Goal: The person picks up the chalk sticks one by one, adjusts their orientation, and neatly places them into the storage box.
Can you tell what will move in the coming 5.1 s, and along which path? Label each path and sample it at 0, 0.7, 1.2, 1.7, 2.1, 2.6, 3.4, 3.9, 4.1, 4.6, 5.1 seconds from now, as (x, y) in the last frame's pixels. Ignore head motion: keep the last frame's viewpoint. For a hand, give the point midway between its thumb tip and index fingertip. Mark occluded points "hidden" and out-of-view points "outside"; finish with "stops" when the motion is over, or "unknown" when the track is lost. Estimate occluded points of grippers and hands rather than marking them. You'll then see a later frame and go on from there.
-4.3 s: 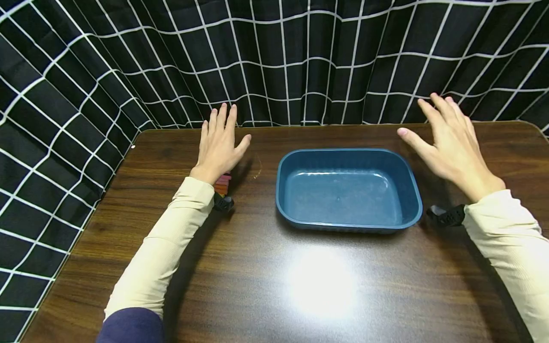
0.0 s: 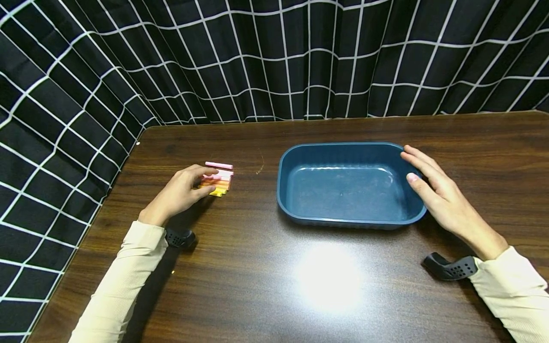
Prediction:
yellow chalk stick: (213, 194) (213, 194) (209, 194) (208, 194) (207, 198) (214, 195) (227, 184) (236, 178) (243, 176) (266, 171) (284, 169)
left hand: (233, 179) (230, 184) (228, 192) (228, 194) (227, 196) (232, 193) (247, 179) (256, 174) (262, 172) (282, 167) (299, 165)

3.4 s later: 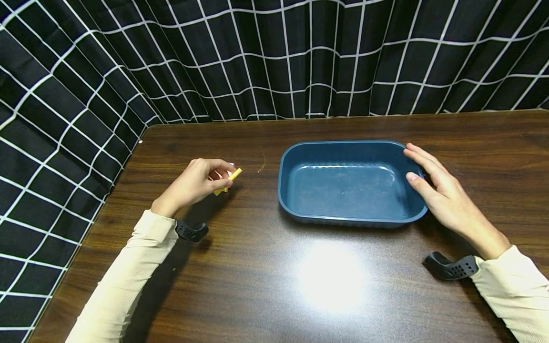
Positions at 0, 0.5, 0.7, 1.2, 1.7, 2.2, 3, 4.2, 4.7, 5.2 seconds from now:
yellow chalk stick: (228, 182) (238, 176) (244, 174) (267, 169) (285, 166) (299, 165) (328, 168) (360, 175) (371, 180) (379, 185)
left hand: (249, 177) (258, 172) (263, 170) (283, 165) (300, 163) (313, 162) (338, 164) (368, 169) (378, 173) (386, 177)

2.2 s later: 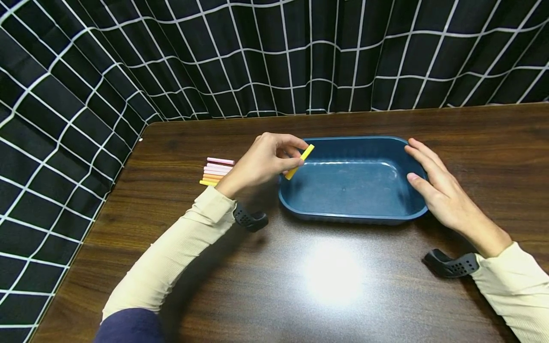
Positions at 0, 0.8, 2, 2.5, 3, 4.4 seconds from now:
yellow chalk stick: (299, 162) (328, 165) (361, 171) (372, 176) (381, 181) (398, 190)
left hand: (314, 158) (339, 160) (369, 166) (380, 169) (388, 174) (400, 182)

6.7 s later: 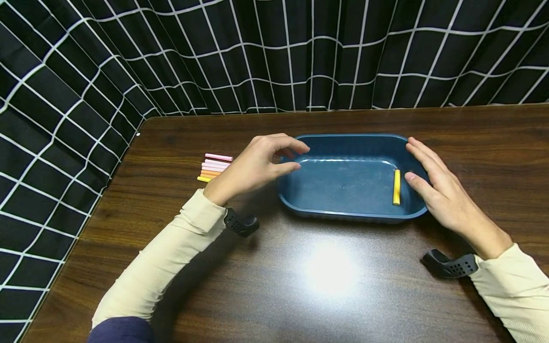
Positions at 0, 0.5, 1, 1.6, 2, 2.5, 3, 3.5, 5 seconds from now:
yellow chalk stick: (206, 180) (206, 180) (206, 180) (206, 180) (206, 180) (206, 180) (206, 180) (206, 180) (211, 190)
left hand: (313, 161) (293, 159) (280, 161) (261, 165) (250, 168) (243, 170) (236, 178) (235, 182) (234, 190)

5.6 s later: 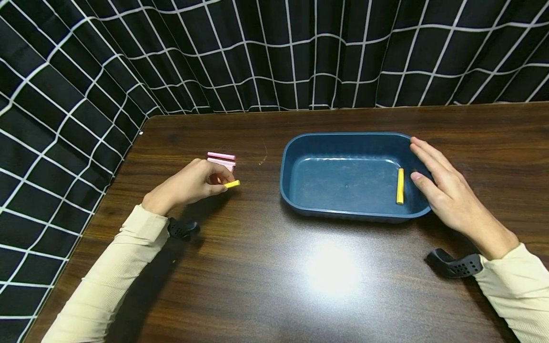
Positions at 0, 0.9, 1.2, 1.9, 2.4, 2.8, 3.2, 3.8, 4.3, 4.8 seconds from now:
yellow chalk stick: (226, 186) (260, 173) (273, 168) (316, 149) (343, 153) (352, 158) (362, 165) (376, 175) (380, 180) (381, 182)
left hand: (246, 186) (278, 171) (292, 165) (331, 145) (355, 149) (362, 152) (372, 159) (384, 168) (386, 172) (387, 172)

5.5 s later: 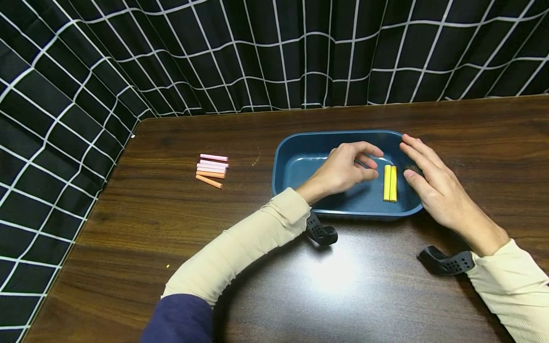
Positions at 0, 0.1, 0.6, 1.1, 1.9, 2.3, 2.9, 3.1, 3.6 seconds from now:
left hand: (382, 165) (380, 164) (370, 163) (350, 162) (316, 162) (294, 158) (263, 165) (258, 168) (243, 173)

